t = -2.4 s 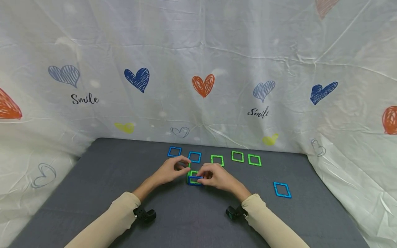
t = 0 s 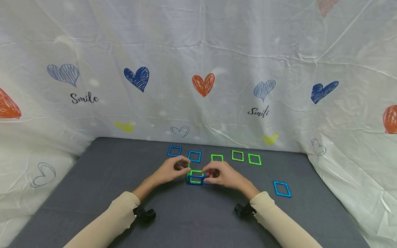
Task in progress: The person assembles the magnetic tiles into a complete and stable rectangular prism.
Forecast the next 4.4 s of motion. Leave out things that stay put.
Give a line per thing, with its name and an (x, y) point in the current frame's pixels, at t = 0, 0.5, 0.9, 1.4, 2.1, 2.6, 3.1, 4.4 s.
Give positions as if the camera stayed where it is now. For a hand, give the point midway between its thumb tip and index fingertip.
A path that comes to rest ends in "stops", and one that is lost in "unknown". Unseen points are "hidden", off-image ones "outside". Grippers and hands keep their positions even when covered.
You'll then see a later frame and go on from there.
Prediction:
blue square magnetic tile: (282, 189) (282, 189) (282, 189) (282, 189) (282, 189) (282, 189) (283, 189) (282, 180)
right hand: (202, 178) (223, 176) (237, 177) (250, 180) (269, 183) (280, 189) (284, 193) (285, 184)

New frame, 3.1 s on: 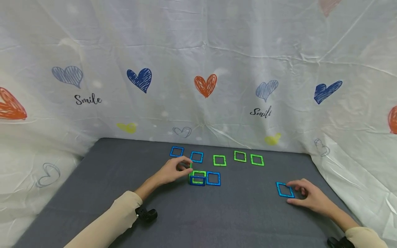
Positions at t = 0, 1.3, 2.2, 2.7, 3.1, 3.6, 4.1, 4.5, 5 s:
blue square magnetic tile: (285, 190) (284, 181) (268, 177) (263, 179) (256, 177) (249, 176) (243, 177) (239, 178) (233, 179)
right hand: (286, 194) (288, 185) (272, 178) (267, 176) (260, 175) (252, 173) (245, 174) (241, 174) (237, 176)

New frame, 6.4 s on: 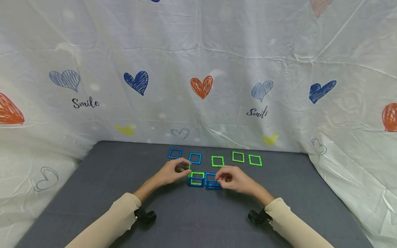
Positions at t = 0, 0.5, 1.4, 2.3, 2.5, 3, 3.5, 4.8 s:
left hand: (190, 169) (190, 169) (189, 168) (189, 169) (189, 169) (189, 169) (189, 169) (184, 180)

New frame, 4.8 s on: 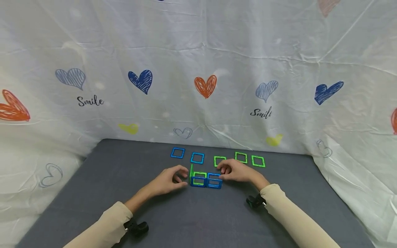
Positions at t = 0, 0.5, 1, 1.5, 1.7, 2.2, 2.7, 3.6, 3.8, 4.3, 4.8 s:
blue square magnetic tile: (214, 184) (214, 185) (212, 190) (203, 194) (198, 195) (194, 194) (194, 193) (196, 185) (198, 180) (201, 177) (203, 174)
left hand: (186, 179) (189, 179) (190, 177) (193, 173) (195, 172) (196, 173) (188, 191) (191, 188) (192, 182) (195, 174) (199, 171)
right hand: (217, 174) (217, 179) (220, 187) (219, 198) (216, 204) (214, 205) (218, 183) (220, 182) (223, 188) (223, 198) (225, 194)

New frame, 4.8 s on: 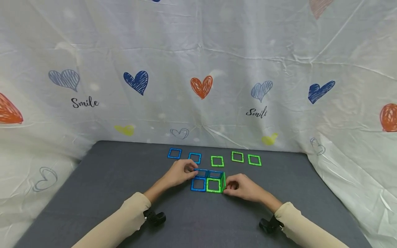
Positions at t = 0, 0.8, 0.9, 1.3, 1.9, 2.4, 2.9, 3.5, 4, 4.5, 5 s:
blue and orange square magnetic tile: (174, 154) (174, 154) (174, 154) (174, 154) (174, 154) (175, 153) (174, 155) (172, 159) (169, 157) (166, 157) (169, 167)
left hand: (196, 171) (193, 171) (191, 171) (177, 163) (171, 156) (171, 157) (169, 160) (167, 164) (163, 161) (160, 160) (163, 165)

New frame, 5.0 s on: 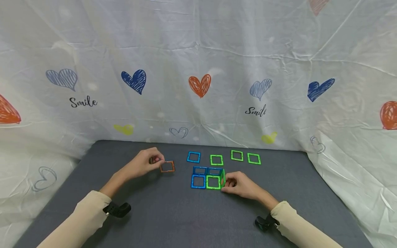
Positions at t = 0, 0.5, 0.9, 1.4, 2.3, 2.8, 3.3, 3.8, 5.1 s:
blue and orange square magnetic tile: (167, 167) (170, 171) (175, 175) (183, 181) (197, 184) (199, 184) (199, 185) (199, 186) (202, 193)
left hand: (162, 164) (165, 168) (170, 172) (179, 177) (194, 181) (196, 181) (196, 182) (196, 183) (198, 189)

